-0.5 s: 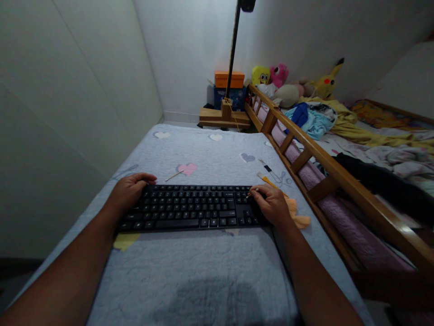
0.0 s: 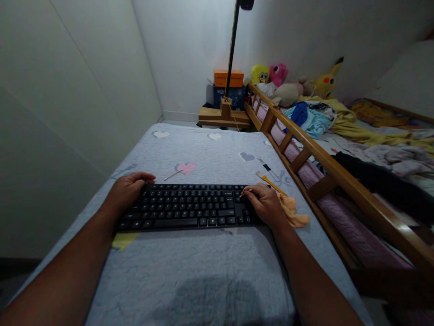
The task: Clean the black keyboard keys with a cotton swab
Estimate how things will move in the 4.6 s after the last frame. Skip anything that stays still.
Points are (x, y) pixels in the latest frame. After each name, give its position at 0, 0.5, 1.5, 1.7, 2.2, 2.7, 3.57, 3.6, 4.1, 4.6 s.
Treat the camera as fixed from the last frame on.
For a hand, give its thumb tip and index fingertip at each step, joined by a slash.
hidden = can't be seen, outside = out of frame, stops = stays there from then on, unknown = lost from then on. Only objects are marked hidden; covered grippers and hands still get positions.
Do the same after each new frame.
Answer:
right hand: (247, 191)/(242, 194) (252, 192)/(249, 196) (252, 194)/(249, 200) (252, 195)/(248, 200) (249, 197)/(245, 201) (252, 196)/(248, 200) (248, 196)/(243, 200) (248, 196)/(243, 200) (247, 193)/(242, 194) (247, 192)/(242, 195)

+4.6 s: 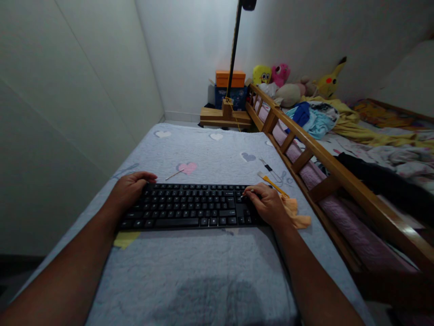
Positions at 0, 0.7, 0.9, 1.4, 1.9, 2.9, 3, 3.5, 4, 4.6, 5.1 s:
right hand: (248, 192)/(243, 195) (248, 188)/(243, 192) (248, 189)/(243, 191) (248, 189)/(242, 192) (248, 188)/(243, 190) (251, 186)/(247, 190) (251, 186)/(247, 190) (251, 186)/(246, 190) (253, 189)/(249, 194) (253, 191)/(250, 195) (254, 193)/(251, 200)

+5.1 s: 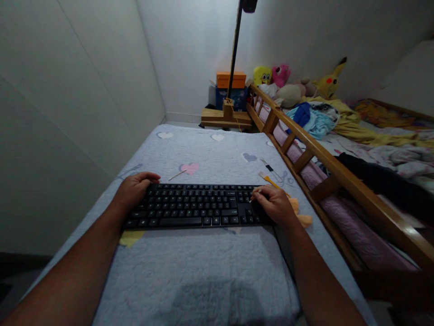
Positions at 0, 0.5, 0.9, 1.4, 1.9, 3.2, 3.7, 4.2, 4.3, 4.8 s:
cotton swab: (256, 195) (255, 192) (255, 192) (254, 192) (255, 193) (248, 192) (248, 188) (248, 188) (247, 188) (243, 189)
right hand: (255, 193)/(253, 200) (255, 191)/(251, 195) (255, 191)/(251, 194) (255, 191)/(251, 194) (255, 191)/(251, 194) (249, 191)/(245, 195) (248, 188)/(243, 191) (248, 188)/(243, 190) (247, 188)/(242, 190) (244, 189)/(238, 191)

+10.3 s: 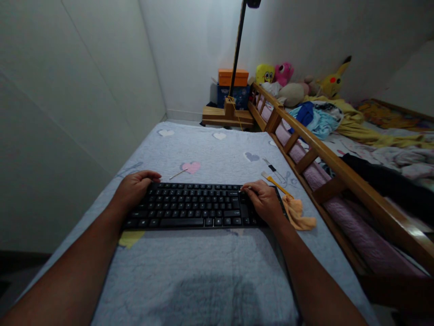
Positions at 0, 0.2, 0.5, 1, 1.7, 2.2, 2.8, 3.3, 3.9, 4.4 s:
cotton swab: (245, 188) (245, 188) (246, 189) (245, 188) (247, 188) (251, 189) (251, 193) (247, 192) (246, 193) (246, 198)
right hand: (246, 188)/(240, 192) (246, 188)/(241, 192) (246, 188)/(240, 191) (245, 186)/(240, 191) (247, 186)/(243, 190) (252, 188)/(248, 192) (251, 191)/(247, 195) (247, 191)/(242, 196) (246, 193)/(241, 196) (247, 197)/(242, 201)

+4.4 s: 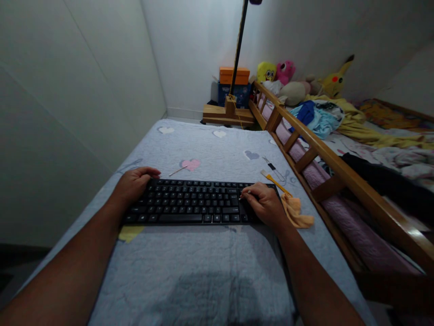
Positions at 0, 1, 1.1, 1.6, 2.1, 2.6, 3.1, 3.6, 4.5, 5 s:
cotton swab: (245, 195) (245, 196) (245, 196) (251, 195) (250, 192) (250, 191) (249, 191) (245, 191) (251, 191) (254, 203)
right hand: (245, 194)/(240, 198) (247, 195)/(241, 200) (247, 195)/(241, 199) (251, 193)/(247, 197) (251, 191)/(246, 193) (251, 190)/(246, 193) (250, 189)/(245, 192) (245, 190)/(240, 193) (252, 189)/(248, 193) (255, 202)/(250, 205)

